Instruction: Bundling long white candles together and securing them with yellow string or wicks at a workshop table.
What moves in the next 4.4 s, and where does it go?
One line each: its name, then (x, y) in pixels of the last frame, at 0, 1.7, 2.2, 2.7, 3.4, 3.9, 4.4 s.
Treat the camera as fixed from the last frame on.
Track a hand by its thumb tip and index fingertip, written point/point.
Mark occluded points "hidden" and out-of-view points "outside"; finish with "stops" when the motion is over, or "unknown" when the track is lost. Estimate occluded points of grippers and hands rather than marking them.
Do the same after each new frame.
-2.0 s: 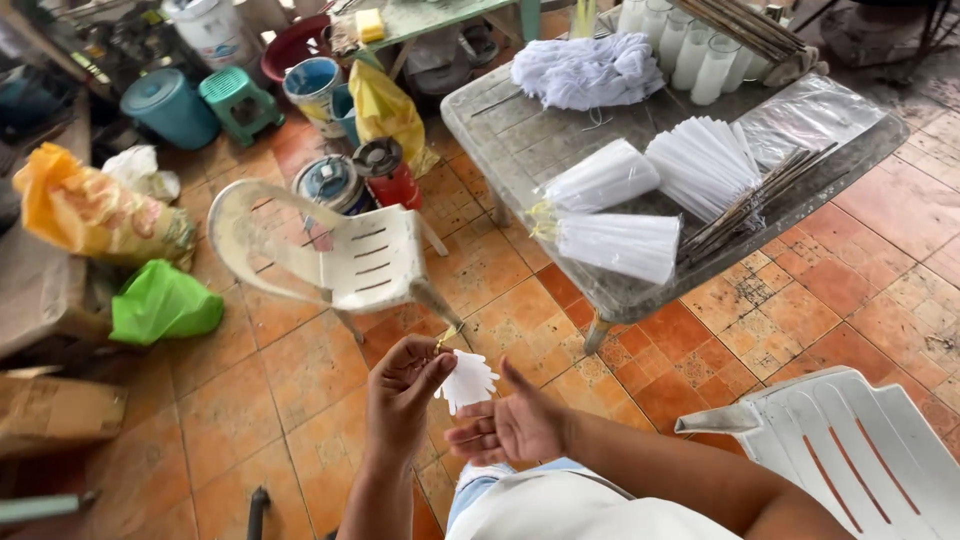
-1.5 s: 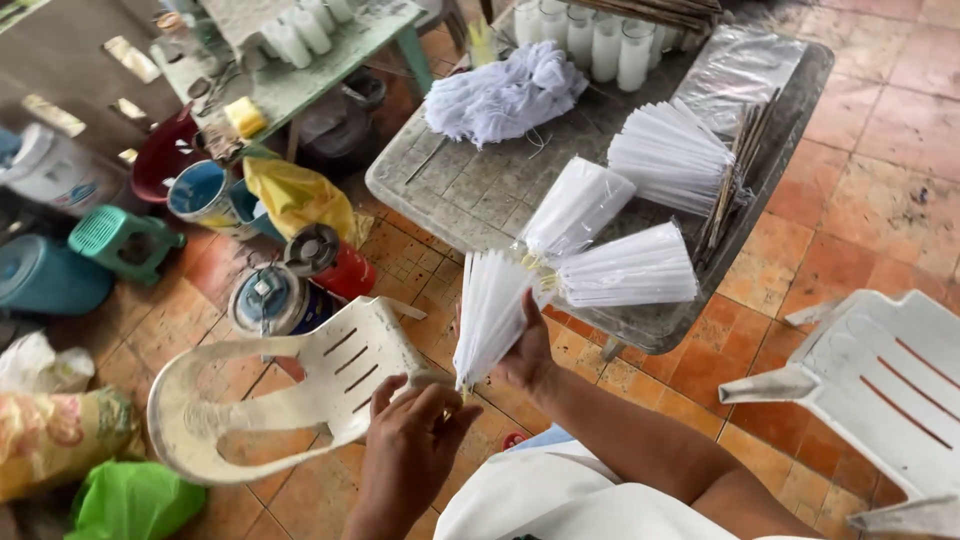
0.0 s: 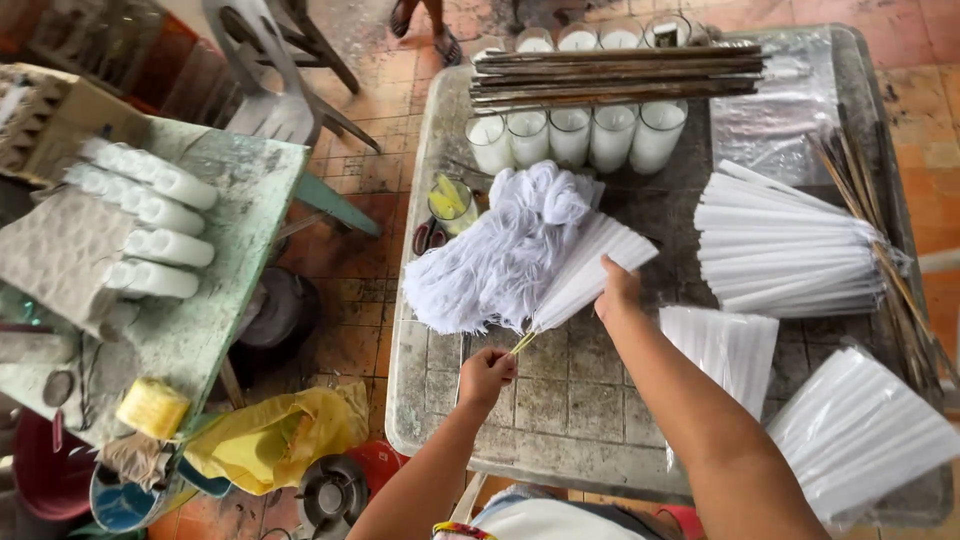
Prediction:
small bundle of white candles with yellow tie: (590, 270) (596, 306) stops
plastic-wrapped bundle of white candles: (723, 360) (723, 360) (723, 360) (723, 360) (723, 360) (710, 380) (686, 378)
left hand: (511, 357)/(512, 360) (435, 398)/(425, 387) (433, 401)/(421, 388) (420, 449)/(420, 428) (457, 480)/(454, 478) (661, 460)/(660, 459) (642, 454)/(679, 475)

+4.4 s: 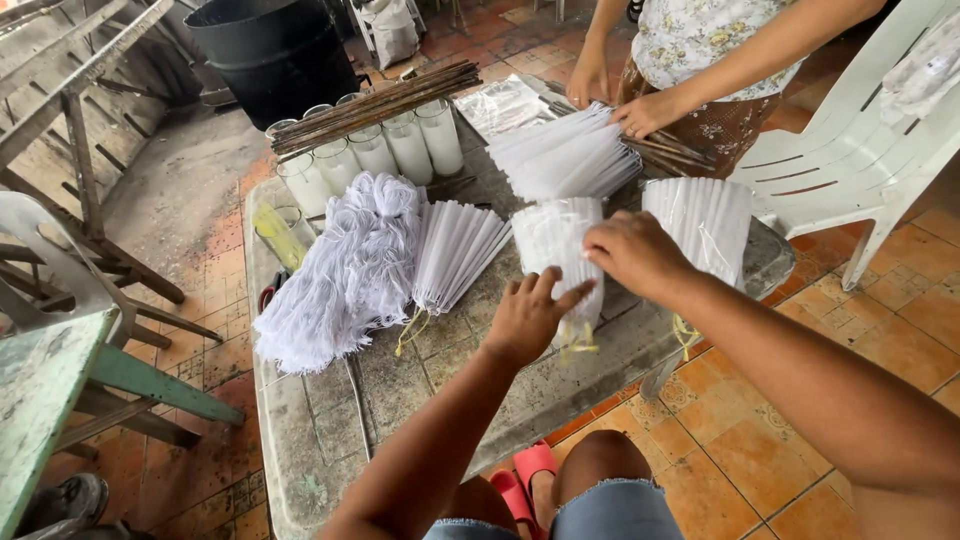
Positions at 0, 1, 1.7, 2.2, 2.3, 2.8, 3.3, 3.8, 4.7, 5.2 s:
plastic-wrapped bundle of white candles: (559, 258) (518, 307) (471, 361) (496, 333) (484, 344) (467, 357) (463, 360) (459, 364) (456, 361) (453, 369)
left hand: (553, 304)/(588, 283) (420, 215)/(436, 229) (319, 466)/(299, 308) (452, 426)/(411, 350) (446, 434)/(402, 352) (429, 398)/(399, 328) (422, 280)/(412, 279) (385, 248)/(379, 251) (410, 279)/(405, 271) (417, 285)/(415, 242)
right hand: (589, 253)/(589, 250) (594, 217)/(576, 213) (460, 429)/(470, 379) (474, 424)/(472, 354) (476, 439)/(466, 350) (437, 388)/(456, 314) (453, 381)/(466, 325) (452, 385)/(463, 331) (464, 319)/(456, 312) (452, 318)/(471, 315)

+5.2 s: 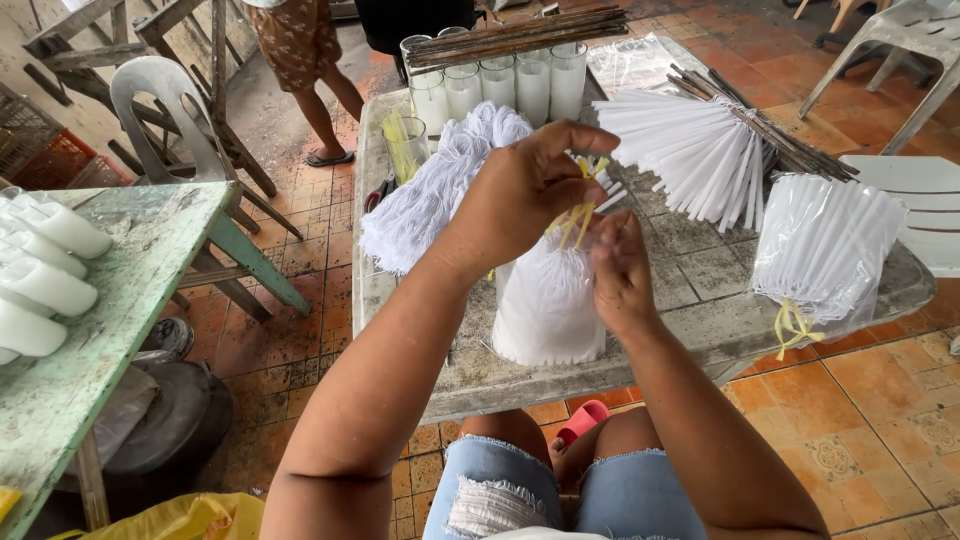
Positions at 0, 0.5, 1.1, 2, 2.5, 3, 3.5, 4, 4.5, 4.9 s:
plastic-wrapped bundle of white candles: (549, 301) (549, 305) (547, 307) (543, 308) (544, 308) (537, 310) (524, 320) stops
left hand: (597, 191)/(611, 148) (580, 285)/(539, 242) (541, 276)/(531, 220) (545, 258)/(534, 251) (532, 266)/(517, 214) (532, 251)/(528, 241) (509, 339)/(499, 230) (553, 289)/(551, 251) (563, 305)/(556, 256) (569, 294)/(559, 271)
right hand: (594, 241)/(605, 246) (547, 238)/(613, 252) (548, 291)/(607, 248) (529, 288)/(532, 257) (522, 268)/(531, 240) (518, 301)/(523, 226) (500, 274)/(499, 272) (515, 299)/(517, 195) (555, 267)/(557, 263) (541, 261)/(540, 257)

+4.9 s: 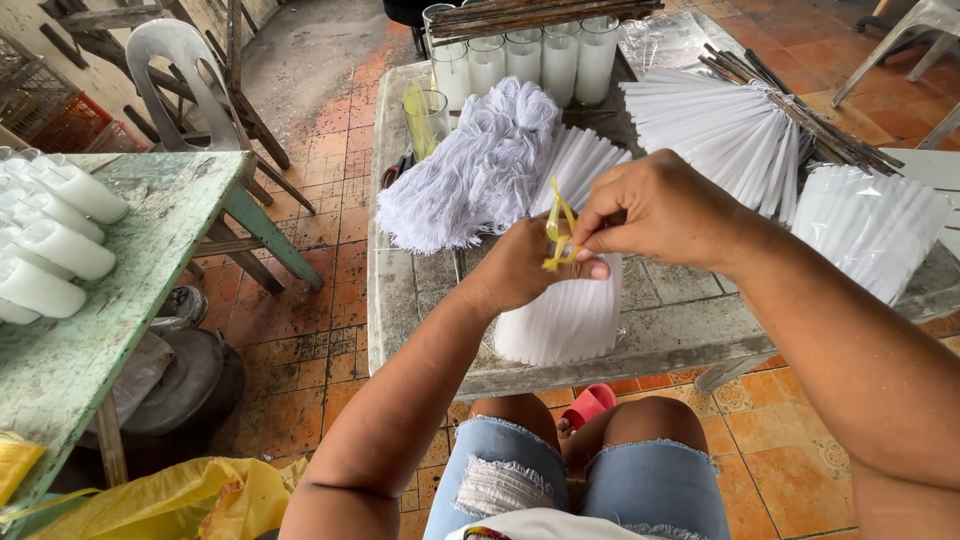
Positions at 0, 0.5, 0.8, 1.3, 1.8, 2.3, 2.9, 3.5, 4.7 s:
left hand: (601, 282)/(590, 258) (605, 258)/(600, 244) (608, 262)/(645, 224) (588, 260)/(601, 194) (603, 217)/(611, 203) (562, 163)/(608, 115) (583, 212)/(575, 201) (549, 270)/(536, 240) (594, 285)/(579, 267)
right hand: (577, 247)/(575, 243) (546, 302)/(555, 175) (549, 294)/(530, 270) (529, 264)/(512, 246) (531, 245)/(526, 260) (531, 257)/(526, 262) (537, 262)/(535, 250) (536, 273)/(537, 268) (526, 286)/(540, 251)

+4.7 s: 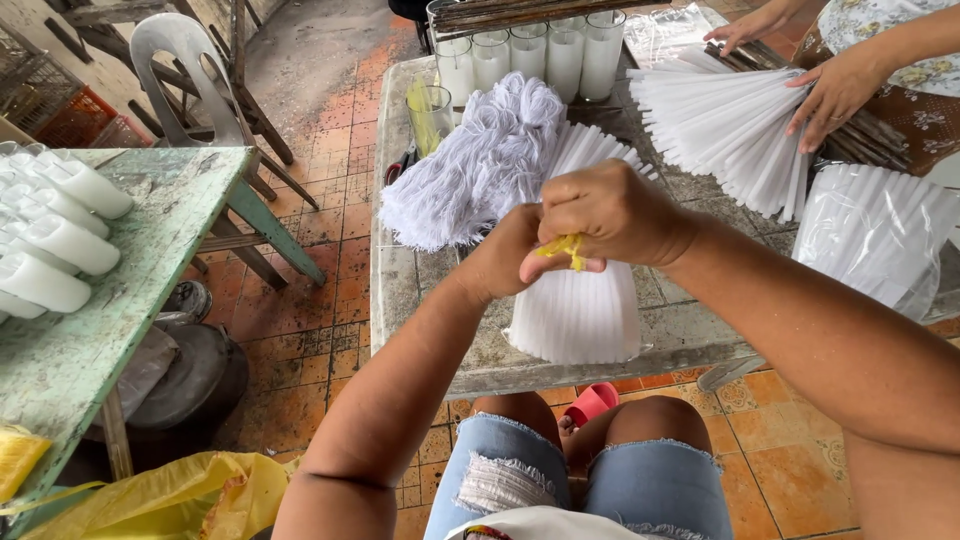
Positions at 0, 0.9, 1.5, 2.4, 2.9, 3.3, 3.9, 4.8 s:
plastic-wrapped bundle of white candles: (576, 305) (572, 308) (573, 318) (566, 300) (562, 307) (565, 311) (564, 313) (559, 317)
left hand: (598, 277)/(584, 260) (633, 276)/(610, 258) (643, 273)/(673, 226) (511, 203)/(515, 202) (576, 260)/(570, 245) (552, 277)/(553, 268) (569, 281)/(561, 272) (582, 264)/(597, 260)
right hand: (531, 278)/(545, 243) (608, 293)/(624, 143) (566, 293)/(534, 262) (557, 253)/(535, 267) (554, 292)/(530, 214) (552, 296)/(527, 220) (559, 316)/(545, 188) (550, 291)/(539, 288)

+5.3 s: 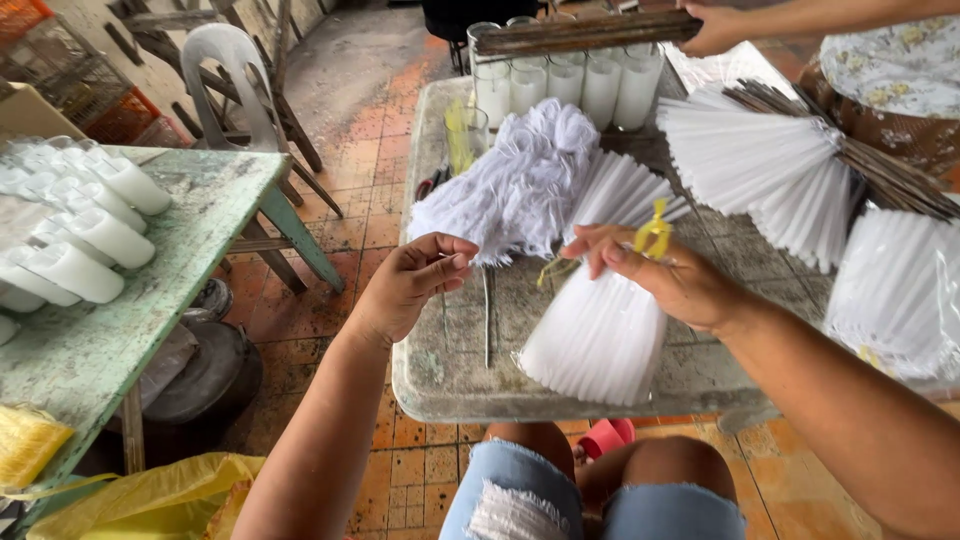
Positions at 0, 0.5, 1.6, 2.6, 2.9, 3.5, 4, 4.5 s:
plastic-wrapped bundle of white candles: (600, 332) (598, 295) (626, 296) outside outside outside outside outside
strip of yellow plastic string: hidden hidden hidden (495, 469) (436, 495) (392, 529) (344, 484) (554, 494)
left hand: (465, 259)/(467, 251) (434, 100)/(435, 108) (571, 172)/(568, 170) (488, 486)/(523, 437) (428, 505)/(435, 476) outside (323, 530)/(326, 530) (449, 522)/(459, 511)
right hand: (610, 251)/(597, 284) (612, 265)/(623, 286) (620, 249)/(606, 267) (547, 478)/(562, 510) (492, 520)/outside outside outside outside

